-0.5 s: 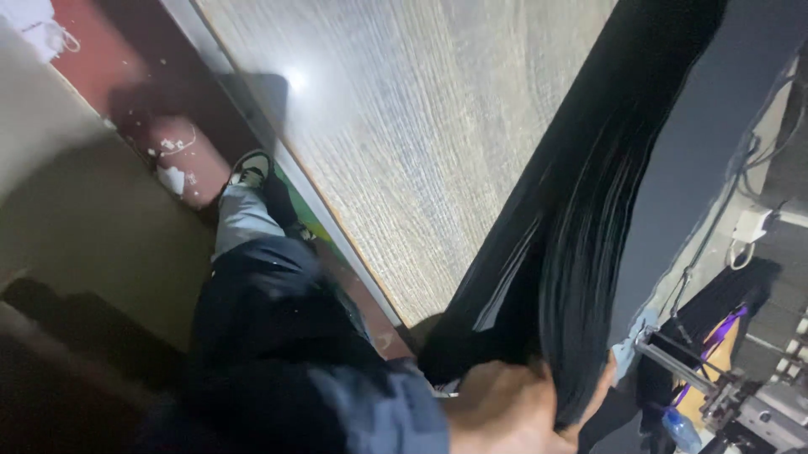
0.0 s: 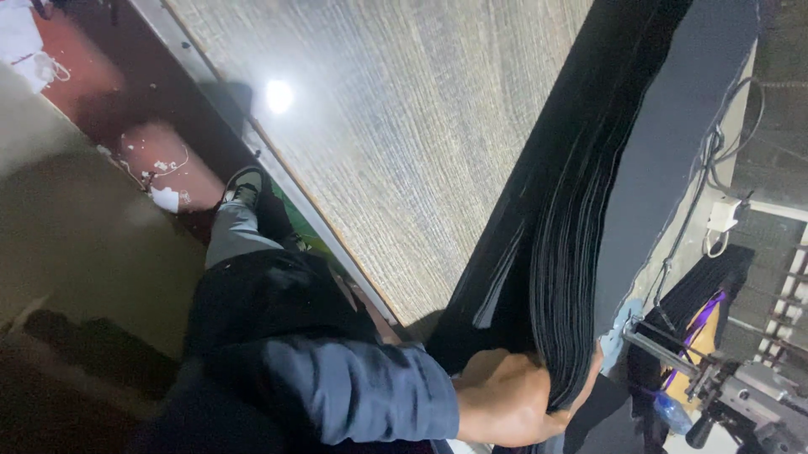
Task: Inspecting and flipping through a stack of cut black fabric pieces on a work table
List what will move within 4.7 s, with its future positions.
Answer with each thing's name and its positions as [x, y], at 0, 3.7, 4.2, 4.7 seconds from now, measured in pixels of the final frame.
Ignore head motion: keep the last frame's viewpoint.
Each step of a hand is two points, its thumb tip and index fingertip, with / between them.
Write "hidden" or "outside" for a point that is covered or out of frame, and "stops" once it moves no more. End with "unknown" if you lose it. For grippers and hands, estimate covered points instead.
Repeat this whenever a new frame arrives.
stack of cut black fabric pieces: [606, 177] [692, 361] [681, 393] [557, 307]
left hand: [574, 411]/[607, 359] outside outside [556, 428]/[503, 426]

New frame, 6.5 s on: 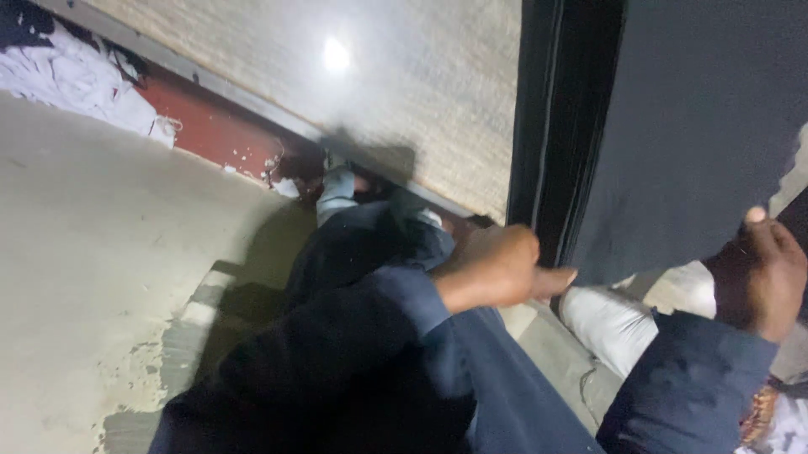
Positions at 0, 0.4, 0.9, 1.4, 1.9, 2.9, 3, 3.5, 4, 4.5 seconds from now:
stack of cut black fabric pieces: [663, 126] [672, 105] [684, 71] [713, 66] outside [745, 92] [737, 93] [699, 98] [703, 82] [659, 70]
left hand: [563, 273]/[522, 278] [583, 168]/[546, 118] [593, 214]/[578, 184] [659, 259]/[569, 230] outside/[708, 298] [666, 278]/[579, 269] [666, 276]/[581, 268] [615, 278]/[541, 291] [589, 269]/[532, 275] [515, 238]/[525, 200]
right hand: [755, 210]/[742, 211] [778, 154]/[758, 155] [780, 133]/[740, 158] [807, 144]/[794, 155] [733, 270]/outside [788, 231]/[783, 196] [781, 228]/[775, 197] [768, 222]/[758, 191] [774, 208]/[752, 199] [745, 219]/[731, 185]

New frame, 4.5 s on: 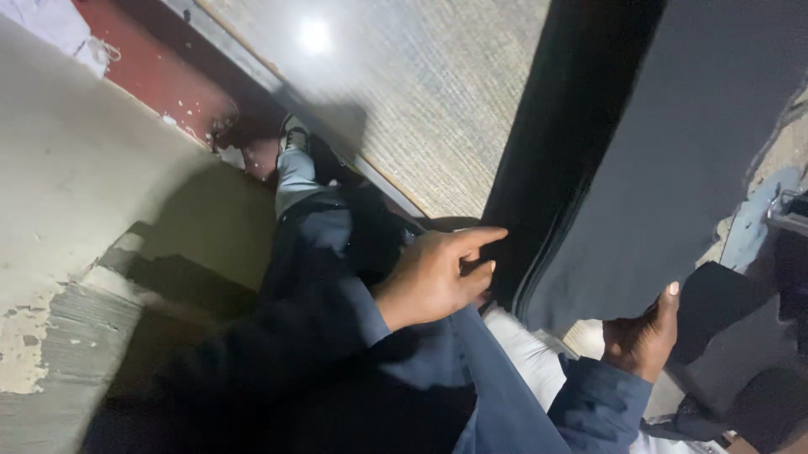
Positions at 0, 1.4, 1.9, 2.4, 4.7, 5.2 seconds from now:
stack of cut black fabric pieces: [644, 145] [604, 162] [585, 175] [567, 189] [568, 190] [584, 186]
left hand: [490, 266]/[505, 232] [492, 290]/[502, 271] [501, 287]/[502, 269] [511, 279]/[486, 295] [509, 250]/[507, 237] [501, 245]/[495, 260]
right hand: [674, 287]/[664, 256] [734, 281]/[732, 267] unknown

